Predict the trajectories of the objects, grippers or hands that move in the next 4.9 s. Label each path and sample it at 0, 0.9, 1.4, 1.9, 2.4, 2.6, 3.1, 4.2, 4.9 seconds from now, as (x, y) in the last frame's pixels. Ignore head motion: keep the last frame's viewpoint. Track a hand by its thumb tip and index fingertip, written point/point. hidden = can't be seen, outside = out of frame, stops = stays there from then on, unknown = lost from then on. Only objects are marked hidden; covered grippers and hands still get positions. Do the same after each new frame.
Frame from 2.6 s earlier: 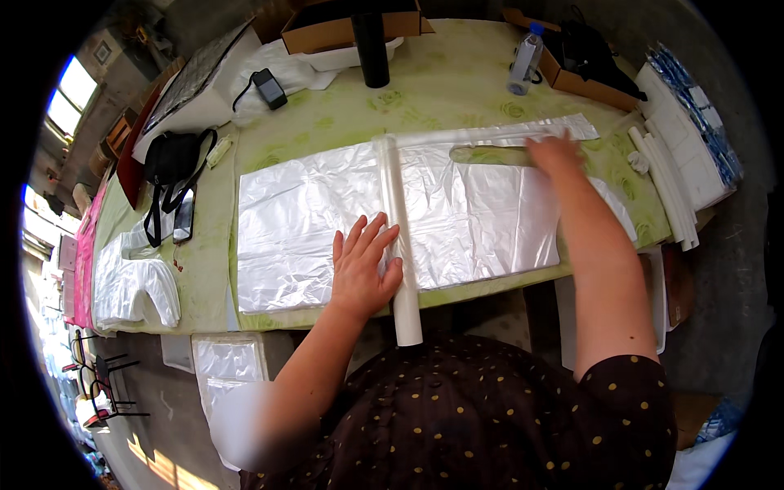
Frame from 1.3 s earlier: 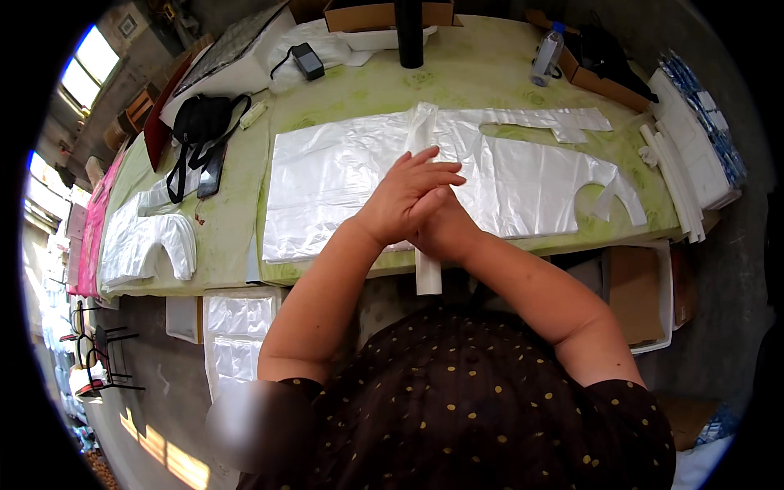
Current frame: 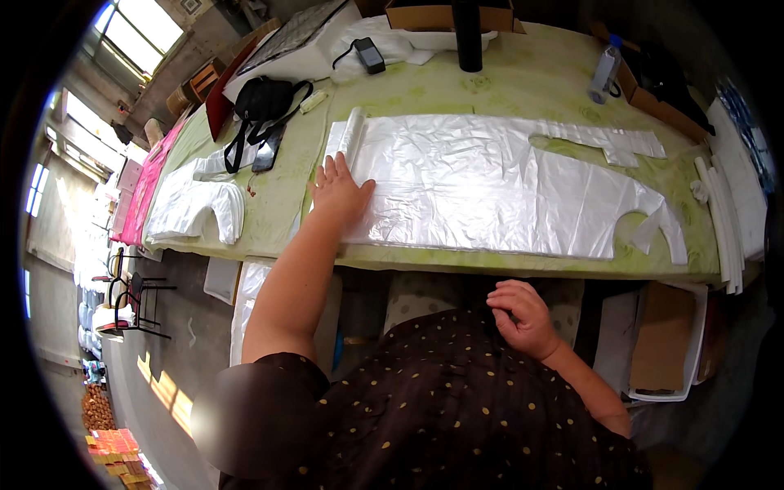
white plastic rolling tube: (344, 171) (457, 207) (497, 230) (514, 260) (563, 368) (589, 317) (515, 195) (555, 158) (555, 158)
thin white plastic apron: (347, 159) (451, 183) (488, 210) (488, 214) (485, 212) (496, 216) (481, 239) (471, 203) (469, 222)
left hand: (365, 182)/(335, 154) (453, 177)/(439, 155) (453, 140)/(441, 129) (450, 146)/(451, 150) (448, 141)/(439, 127) (483, 194)/(486, 149) (463, 274)/(495, 253) (463, 230)/(441, 182) (475, 268)/(469, 213)
right hand: (497, 309)/(493, 302) (454, 292)/(481, 224) (507, 322)/(521, 265) (531, 351)/(546, 291) (577, 425)/(582, 402) (593, 386)/(604, 360) (575, 223)/(578, 196) (486, 209)/(491, 212) (493, 247)/(497, 232)

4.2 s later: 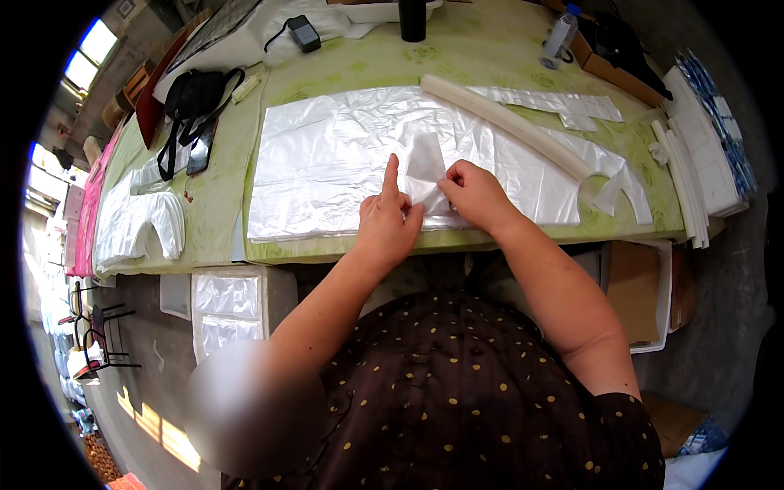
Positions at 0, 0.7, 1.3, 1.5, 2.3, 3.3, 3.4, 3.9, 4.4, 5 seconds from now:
thin white plastic apron: (425, 179) (424, 199) (440, 233) (444, 228) (439, 197) (419, 250) (420, 253) (418, 262) (429, 274) (436, 268)
left hand: (420, 208)/(391, 159) (437, 246)/(424, 190) (410, 255)/(438, 224) (416, 245)/(434, 218) (430, 209)/(420, 182) (421, 248)/(437, 244) (421, 249)/(437, 245) (419, 258)/(437, 252) (410, 246)/(427, 243) (426, 277)/(427, 263)
right hand: (441, 184)/(446, 185) (454, 223)/(456, 207) (470, 255)/(469, 241) (475, 242)/(460, 227) (457, 202)/(464, 176) (455, 280)/(459, 245) (452, 282)/(458, 247) (445, 279)/(449, 273) (447, 281)/(452, 264) (457, 269)/(460, 248)

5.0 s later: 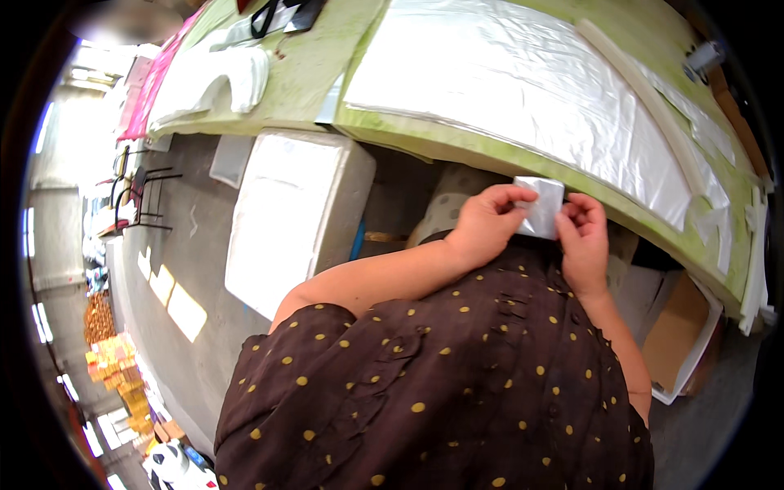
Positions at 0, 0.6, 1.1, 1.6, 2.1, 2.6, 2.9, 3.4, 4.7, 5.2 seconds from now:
white plastic rolling tube: (649, 100) (649, 100) (649, 100) (651, 98) (628, 133) (619, 144) stops
thin white plastic apron: (538, 207) (283, 149) (286, 160) hidden hidden hidden hidden hidden hidden hidden
thin white plastic apron: (570, 98) (570, 98) (570, 98) (570, 98) (570, 98) (566, 113) (556, 120) (569, 110) (587, 98) (500, 82)
left hand: (525, 212)/(530, 198) (269, 150)/(278, 137) (270, 153)/(271, 141) (530, 254)/(541, 248) (608, 189)/(628, 167) (655, 202)/(659, 185) (657, 181)/(650, 172) (660, 177)/(652, 166) (640, 100)/(636, 94) (437, 31)/(431, 20)
right hand: (559, 217)/(569, 198) (550, 217)/(551, 207) (575, 210)/(575, 200) (691, 181)/(699, 161) (605, 211)/(629, 184) (623, 224)/(628, 201) (648, 247)/(653, 229) (706, 181)/(728, 175) (674, 220)/(691, 170) (634, 215)/(634, 195)

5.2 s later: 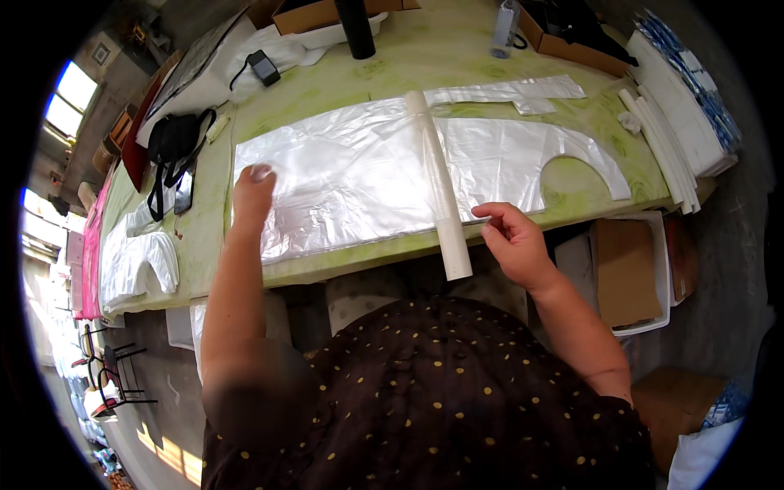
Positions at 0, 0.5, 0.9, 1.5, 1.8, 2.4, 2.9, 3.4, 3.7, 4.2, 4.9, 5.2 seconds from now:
white plastic rolling tube: (439, 181) (442, 183) (436, 183) (436, 182) (430, 185) (388, 197) (384, 196) (367, 192) (359, 196) (264, 218) (271, 195) (351, 200)
thin white plastic apron: (355, 175) (356, 180) (343, 184) (346, 183) (342, 181) (335, 188) (325, 192) (328, 181) (326, 181) (269, 196) (267, 168) (351, 166)
left hand: (274, 174)/(268, 164) (422, 189)/(420, 165) (412, 180)/(411, 142) (418, 183)/(417, 159) (427, 169)/(431, 144) (397, 195)/(402, 174) (399, 200)/(398, 168) (330, 224)/(327, 211) (374, 233)/(380, 213) (275, 216)/(249, 186) (258, 188)/(280, 185) (352, 191)/(332, 166)
right hand: (485, 231)/(476, 215) (472, 233)/(463, 215) (452, 240)/(443, 222) (453, 242)/(443, 225) (440, 242)/(431, 226) (428, 158)/(432, 128) (351, 216)/(332, 185) (366, 271)/(351, 255) (368, 305)/(354, 299) (398, 304)/(390, 297) (387, 294)/(377, 247) (379, 295)/(371, 226)

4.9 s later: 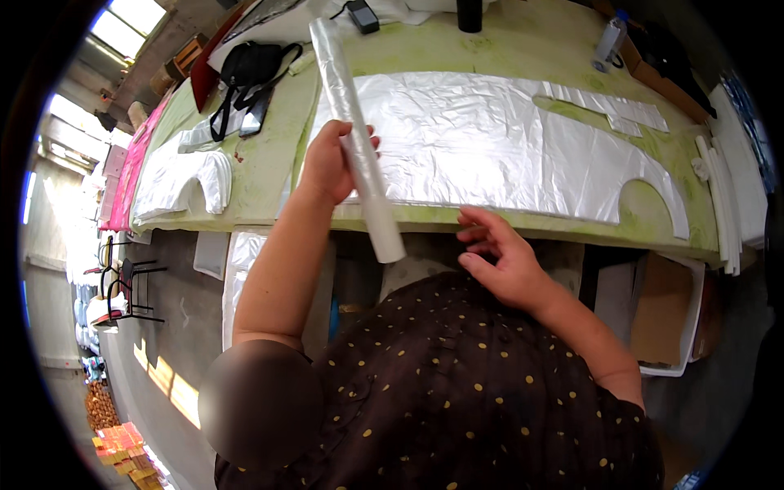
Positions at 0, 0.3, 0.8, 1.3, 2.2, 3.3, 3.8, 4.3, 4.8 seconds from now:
white plastic rolling tube: (354, 137) (446, 161) (522, 197) (533, 223) (601, 232) (575, 134) stops
thin white plastic apron: (347, 113) (440, 133) (511, 168) (509, 179) (508, 196) (504, 226) (502, 160) (502, 169) (494, 207)
left hand: (345, 125)/(369, 129) (449, 152)/(428, 124) (471, 117)/(454, 92) (472, 110)/(471, 115) (492, 250)/(523, 194) (482, 225)/(507, 191) (488, 198)/(478, 150) (511, 220)/(508, 160) (477, 240)/(503, 190)
right hand: (463, 262)/(464, 213) (455, 261)/(464, 190) (532, 288)/(544, 236) (544, 314)/(559, 254) (610, 316)/(619, 288) (518, 234)/(510, 219) (511, 175)/(516, 186) (512, 194)/(518, 176) (510, 234)/(514, 206)

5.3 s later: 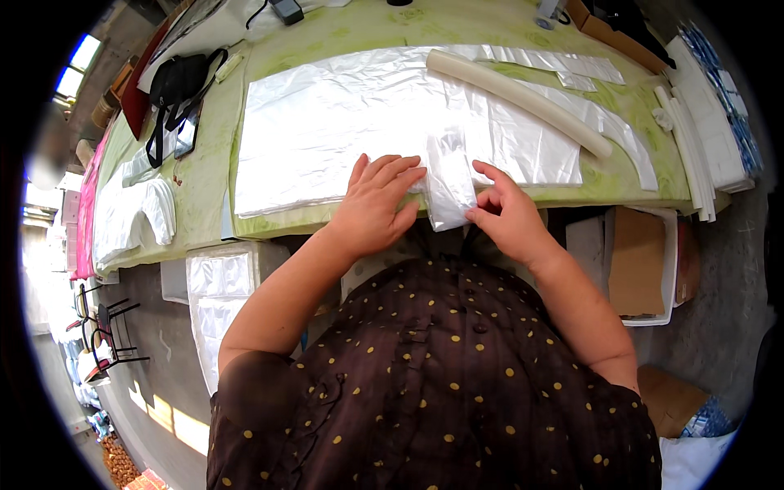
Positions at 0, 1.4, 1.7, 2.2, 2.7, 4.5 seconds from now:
thin white plastic apron: (447, 181) (461, 180) (463, 164) (453, 144) (456, 149) (191, 254)
left hand: (409, 208)/(420, 172) (434, 208)/(457, 175) (440, 180)/(445, 167) (435, 165)/(423, 118) (462, 179)/(456, 131) (185, 268)/(183, 259)
right hand: (469, 214)/(471, 173) (492, 198)/(476, 176) (480, 189)/(476, 171) (467, 155)/(479, 158) (464, 154)/(475, 133) (440, 240)/(438, 229)

